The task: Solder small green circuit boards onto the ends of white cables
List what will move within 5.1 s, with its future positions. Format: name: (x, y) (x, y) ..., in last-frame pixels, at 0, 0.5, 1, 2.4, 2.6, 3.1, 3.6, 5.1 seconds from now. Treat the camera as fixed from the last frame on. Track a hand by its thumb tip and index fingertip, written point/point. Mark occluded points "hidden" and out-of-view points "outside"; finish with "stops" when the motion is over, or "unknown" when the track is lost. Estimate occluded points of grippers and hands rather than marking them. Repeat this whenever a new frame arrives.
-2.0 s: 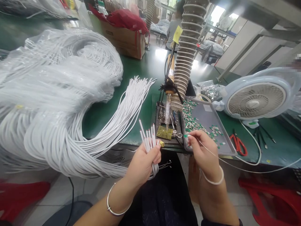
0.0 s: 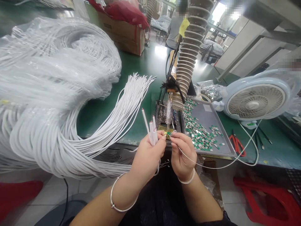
bunch of white cables: (153, 136) (154, 135) (153, 135) (153, 131) (153, 131) (153, 131) (155, 143) (152, 148)
solder wire: (214, 168) (217, 164) (217, 168) (217, 160) (220, 161) (220, 160) (219, 161) (241, 174)
small green circuit board: (169, 134) (170, 132) (170, 132) (167, 131) (167, 130) (167, 130) (167, 140) hidden
left hand: (168, 136)/(164, 139) (168, 134)/(166, 136) (167, 134)/(165, 136) (167, 135)/(163, 140) (167, 133)/(163, 139) (167, 133)/(162, 139) (168, 145)/(167, 150) (159, 148)/(162, 146)
right hand: (174, 144)/(169, 139) (174, 142)/(169, 137) (173, 142)/(169, 137) (175, 142)/(170, 137) (175, 141)/(169, 137) (174, 140)/(168, 136) (173, 147)/(167, 142) (193, 140)/(190, 139)

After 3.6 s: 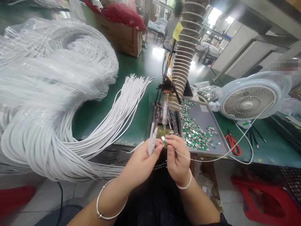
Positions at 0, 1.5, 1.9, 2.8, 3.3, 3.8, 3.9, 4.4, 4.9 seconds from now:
bunch of white cables: (151, 143) (149, 148) (149, 149) (150, 142) (150, 141) (149, 136) stops
solder wire: (214, 160) (236, 172) (231, 178) (213, 157) (216, 162) (215, 162) (215, 161) (216, 160) (216, 159)
small green circuit board: hidden (185, 138) (183, 141) (166, 140) (167, 139) (166, 134) stops
left hand: (165, 145)/(163, 151) (156, 148)/(159, 147) (159, 147)/(160, 146) (164, 142)/(163, 143) (165, 141)/(163, 141) (163, 135)/(162, 135) stops
right hand: (170, 147)/(163, 142) (190, 140)/(186, 139) (188, 144)/(186, 144) (173, 148)/(168, 146) (173, 147)/(168, 144) (171, 142)/(166, 139) stops

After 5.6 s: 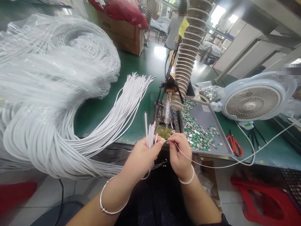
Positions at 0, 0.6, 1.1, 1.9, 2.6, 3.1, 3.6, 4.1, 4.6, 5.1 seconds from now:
bunch of white cables: (150, 138) (151, 134) (151, 130) (151, 136) (145, 145) (148, 148) (149, 143) (152, 140) (151, 140) (153, 136)
solder wire: (219, 168) (217, 155) (218, 155) (219, 155) (247, 165) (241, 154) (229, 166) (219, 168) (220, 170) (218, 170)
small green circuit board: (166, 140) (165, 133) (166, 130) (165, 134) (159, 144) hidden hidden hidden hidden hidden
small green circuit board: hidden hidden hidden hidden hidden hidden (180, 136) (168, 138) (167, 138) (167, 135)
left hand: (164, 140)/(163, 144) (164, 137)/(163, 140) (164, 131)/(163, 135) (164, 138)/(164, 139) (156, 141)/(158, 144) (162, 143)/(161, 143) (163, 139)/(161, 144) (165, 139)/(163, 144) (163, 140)/(161, 144) (164, 137)/(162, 140)
right hand: (172, 141)/(167, 141) (173, 143)/(168, 139) (173, 139)/(168, 135) (173, 144)/(167, 140) (197, 136)/(192, 133) (192, 133)/(188, 134) (184, 138)/(181, 138) (172, 141)/(170, 140) (174, 143)/(169, 139) (175, 147)/(171, 140)

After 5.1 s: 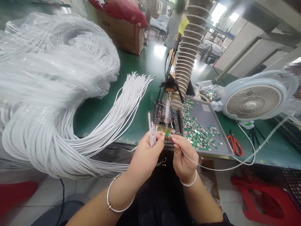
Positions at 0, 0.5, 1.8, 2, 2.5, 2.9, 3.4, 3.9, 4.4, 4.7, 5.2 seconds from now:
bunch of white cables: (152, 136) (153, 133) (151, 139) (151, 139) (151, 134) (152, 130) (152, 131) (150, 144) (151, 146) (153, 147) (151, 144)
solder wire: (219, 170) (222, 177) (221, 170) (221, 171) (220, 168) (220, 168) (221, 168) (223, 173) (247, 173) (244, 155) (240, 172)
small green circuit board: (167, 134) (168, 132) (167, 139) (168, 138) (165, 133) (165, 129) (165, 130) (168, 146) hidden hidden hidden
left hand: (164, 136)/(161, 140) (164, 134)/(163, 136) (164, 141)/(163, 144) (165, 141)/(164, 145) (164, 136)/(163, 138) (164, 133)/(162, 136) (163, 134)/(163, 137) (162, 145)/(163, 155) (163, 152)/(159, 154) (159, 154)/(162, 149) (163, 148)/(162, 148)

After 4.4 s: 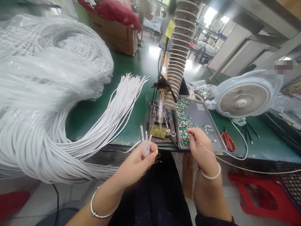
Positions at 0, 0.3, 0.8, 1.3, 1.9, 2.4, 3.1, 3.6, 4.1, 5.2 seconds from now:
bunch of white cables: (146, 146) (148, 147) (146, 144) (144, 142) (146, 139) (147, 139) (145, 135) (145, 133) stops
solder wire: (238, 167) (236, 150) (231, 167) (217, 177) (214, 171) (214, 174) (209, 163) (209, 161) stops
small green circuit board: hidden hidden (185, 133) (167, 144) (163, 138) (163, 140) (162, 135) (163, 133) stops
left hand: (157, 152)/(154, 153) (154, 154)/(157, 149) (157, 148)/(158, 147) (159, 141)/(155, 142) (162, 141)/(157, 147) (161, 141)/(157, 145) (160, 137)/(156, 142) (160, 135)/(155, 140) (160, 132)/(157, 134) (160, 134)/(155, 137)
right hand: (191, 135)/(185, 133) (191, 133)/(187, 133) (188, 134)/(185, 134) (171, 144)/(168, 144) (167, 142)/(165, 140) (169, 144)/(165, 140) (170, 146)/(164, 141) (169, 144)/(163, 138) (168, 141)/(162, 136) (166, 141)/(161, 136)

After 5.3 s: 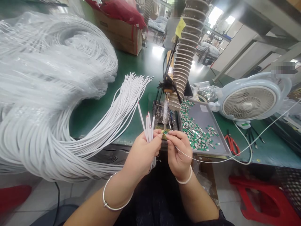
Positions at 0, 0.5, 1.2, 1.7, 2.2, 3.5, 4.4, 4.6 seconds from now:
bunch of white cables: (149, 132) (149, 130) (148, 134) (149, 138) (149, 135) (148, 130) (146, 142) (145, 144)
solder wire: (216, 163) (216, 163) (217, 162) (218, 170) (216, 163) (215, 157) (235, 178) (242, 167)
small green circuit board: (165, 132) (167, 131) (165, 135) (165, 143) (163, 135) (164, 130) (179, 149) (183, 153)
left hand: (164, 134)/(159, 137) (165, 135)/(158, 138) (162, 137)/(158, 140) (163, 143)/(162, 148) (162, 138)/(160, 143) (163, 134)/(161, 138) unknown
right hand: (170, 142)/(165, 137) (171, 142)/(166, 135) (172, 144)/(166, 139) (170, 144)/(166, 144) (174, 146)/(170, 139) (170, 141)/(165, 137) (187, 146)/(181, 140) (198, 135)/(193, 132)

